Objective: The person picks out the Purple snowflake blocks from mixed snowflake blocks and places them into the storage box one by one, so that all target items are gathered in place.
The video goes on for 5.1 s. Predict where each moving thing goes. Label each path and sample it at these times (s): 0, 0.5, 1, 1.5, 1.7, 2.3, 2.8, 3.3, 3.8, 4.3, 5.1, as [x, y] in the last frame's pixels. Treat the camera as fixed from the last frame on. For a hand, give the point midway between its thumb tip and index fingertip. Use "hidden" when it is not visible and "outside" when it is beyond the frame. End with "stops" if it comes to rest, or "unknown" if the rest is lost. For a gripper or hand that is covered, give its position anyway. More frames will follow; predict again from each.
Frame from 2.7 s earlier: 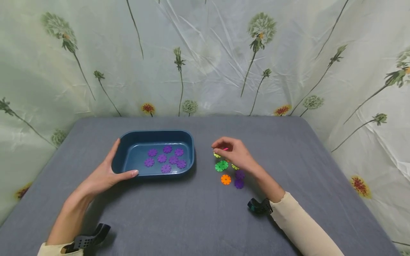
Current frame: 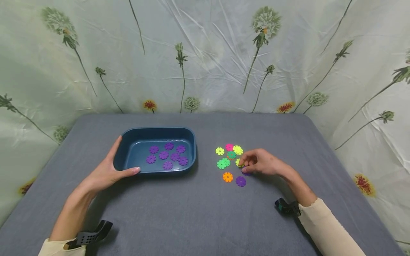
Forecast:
purple snowflake block: [246, 172] [246, 172] [241, 164] [230, 161] [226, 159] [214, 156] [206, 152] [196, 149] [186, 146] [178, 144] [162, 144]
right hand: [240, 171] [240, 169] [238, 163] [228, 161] [225, 159] [214, 156] [205, 151] [196, 148] [186, 145] [177, 143] [161, 144]

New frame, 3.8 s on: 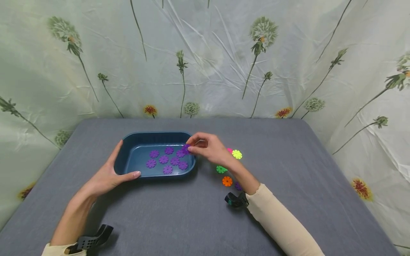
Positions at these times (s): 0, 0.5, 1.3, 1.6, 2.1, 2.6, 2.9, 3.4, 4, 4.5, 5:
purple snowflake block: [186, 149] [178, 148] [163, 148] [159, 148] [150, 153] [145, 151] [145, 150] [144, 153] stops
right hand: [186, 149] [177, 147] [161, 148] [157, 148] [148, 153] [143, 150] [143, 148] [142, 152] [144, 152] [155, 148] [161, 144]

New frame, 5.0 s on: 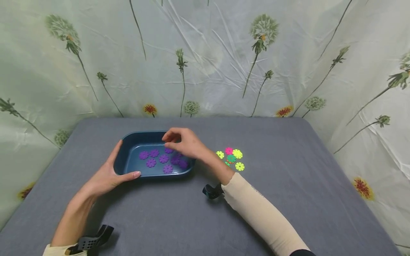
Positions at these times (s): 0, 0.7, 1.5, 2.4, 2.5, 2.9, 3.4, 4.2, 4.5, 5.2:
purple snowflake block: [241, 185] [241, 185] [241, 185] [241, 185] [241, 185] [241, 185] [241, 185] [241, 185] [240, 180] [231, 174]
right hand: [161, 144] [177, 143] [199, 146] [221, 157] [222, 158] [227, 170] [236, 180] [237, 187] [235, 184] [227, 177]

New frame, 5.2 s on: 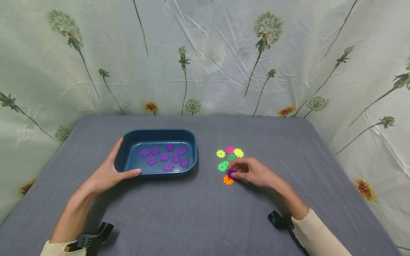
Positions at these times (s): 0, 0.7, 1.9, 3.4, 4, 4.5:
purple snowflake block: [232, 174] [224, 167] [200, 155] [170, 150] [165, 148] [161, 148]
right hand: [228, 176] [221, 168] [199, 154] [169, 150] [163, 149] [158, 147]

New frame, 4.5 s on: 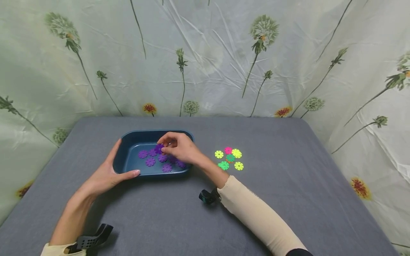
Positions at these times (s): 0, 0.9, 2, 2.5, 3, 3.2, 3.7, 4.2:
purple snowflake block: [160, 149] [149, 154] [138, 164] [135, 168] stops
right hand: [157, 148] [145, 154] [136, 160] [143, 156] [157, 151] [161, 150] [174, 148] [187, 149]

